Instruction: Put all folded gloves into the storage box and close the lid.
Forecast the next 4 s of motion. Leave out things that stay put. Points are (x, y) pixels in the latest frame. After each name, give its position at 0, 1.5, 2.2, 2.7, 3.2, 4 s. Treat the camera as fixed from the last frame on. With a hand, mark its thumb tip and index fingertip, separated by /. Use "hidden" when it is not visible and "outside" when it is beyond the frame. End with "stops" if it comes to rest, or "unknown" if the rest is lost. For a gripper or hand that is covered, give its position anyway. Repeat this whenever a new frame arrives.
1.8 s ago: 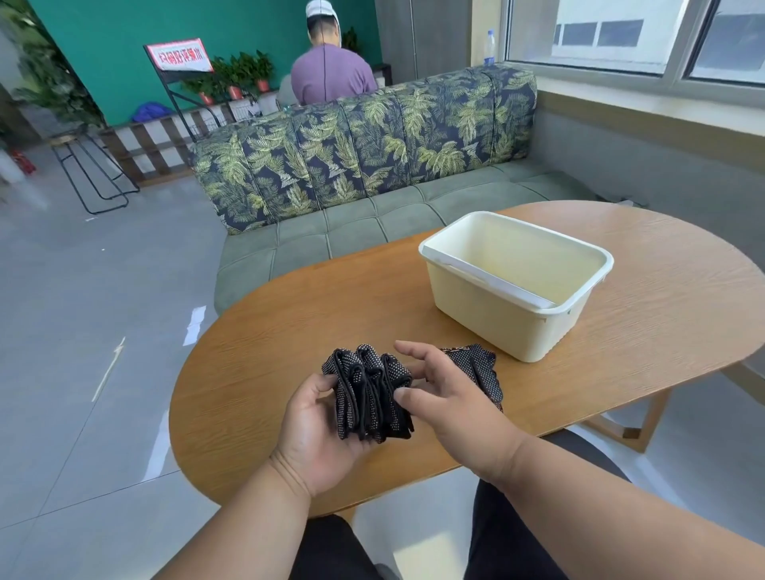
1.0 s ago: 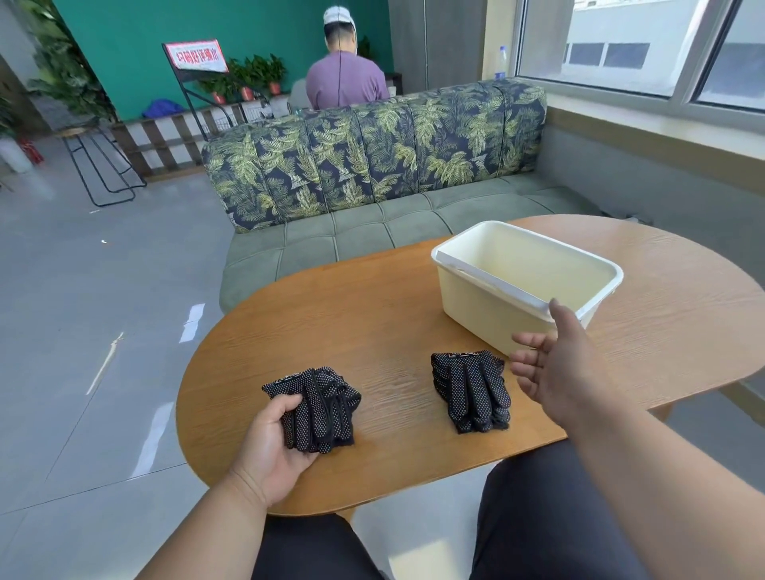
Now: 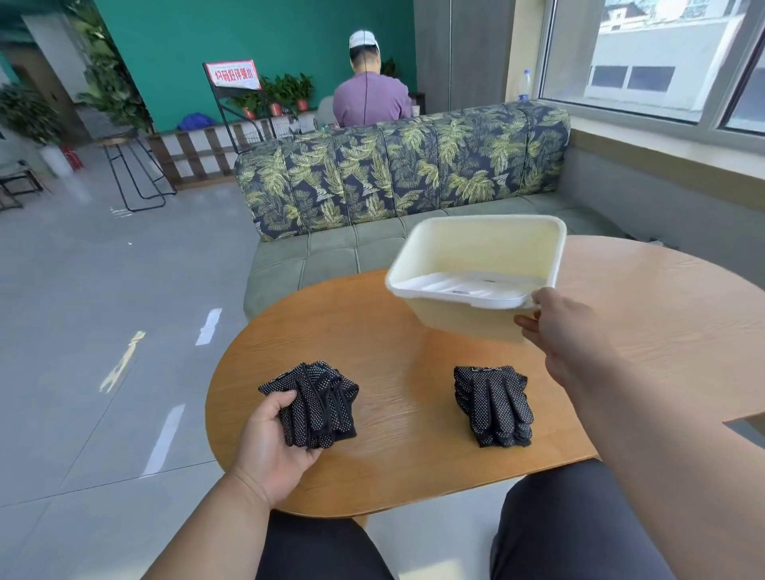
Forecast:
stack of black dotted gloves: (314, 404) (227, 378) (325, 328) (341, 372) (349, 382) (344, 380)
cream plastic storage box: (478, 275) (372, 379) stops
white box lid with grey handle: (470, 287) (364, 386) (456, 279) (484, 282) (478, 283) (410, 282)
left hand: (300, 396)/(317, 385) (206, 368)/(235, 353) (318, 318)/(329, 318) (332, 367)/(336, 371) (335, 379)/(335, 379) (336, 309)/(345, 310)
right hand: (534, 298)/(528, 301) (412, 399)/(404, 382) (529, 294)/(517, 292) (536, 302)/(532, 295) (535, 304)/(527, 297) (489, 288)/(468, 289)

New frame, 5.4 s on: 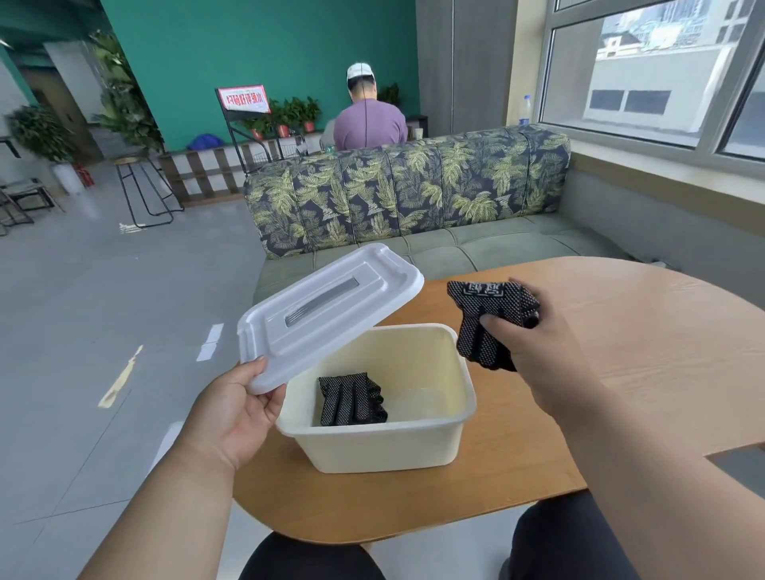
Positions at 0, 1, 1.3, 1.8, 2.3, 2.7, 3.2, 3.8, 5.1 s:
stack of black dotted gloves: (493, 321) (402, 389) (401, 393) (401, 397) (400, 401) (404, 396) (404, 396) hidden hidden
cream plastic storage box: (382, 398) (382, 398) (382, 398) (382, 398) (382, 398) (382, 398) (382, 398) (382, 398) (428, 426)
white box lid with grey handle: (327, 310) (333, 291) (347, 292) (360, 301) (361, 302) (361, 304) (358, 333) (380, 371) (415, 363)
left hand: (270, 358)/(279, 350) (284, 350)/(288, 337) (296, 351)/(303, 340) (308, 353)/(313, 341) (307, 354)/(313, 344) (302, 355)/(309, 343) (276, 367)/(285, 358) (300, 392)/(299, 399) (386, 405)/(368, 364)
right hand: (482, 319)/(505, 284) (396, 386)/(400, 379) (406, 385)/(407, 386) unknown

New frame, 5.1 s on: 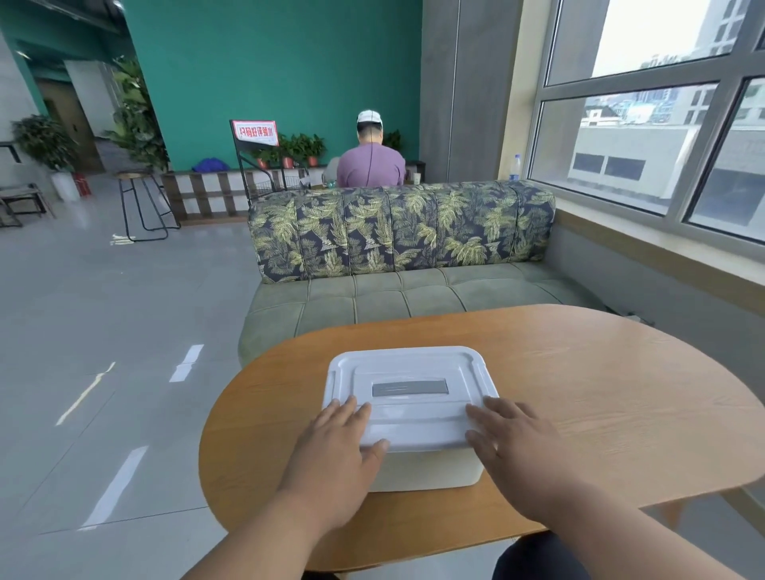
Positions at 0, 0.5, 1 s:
cream plastic storage box: (418, 454) (422, 449) (424, 429)
white box lid with grey handle: (410, 392) (415, 385) (423, 375)
left hand: (382, 430)/(366, 391) (390, 426)/(372, 386) (386, 355)/(376, 371)
right hand: (473, 425)/(468, 399) (467, 429)/(474, 393) (447, 342)/(466, 360)

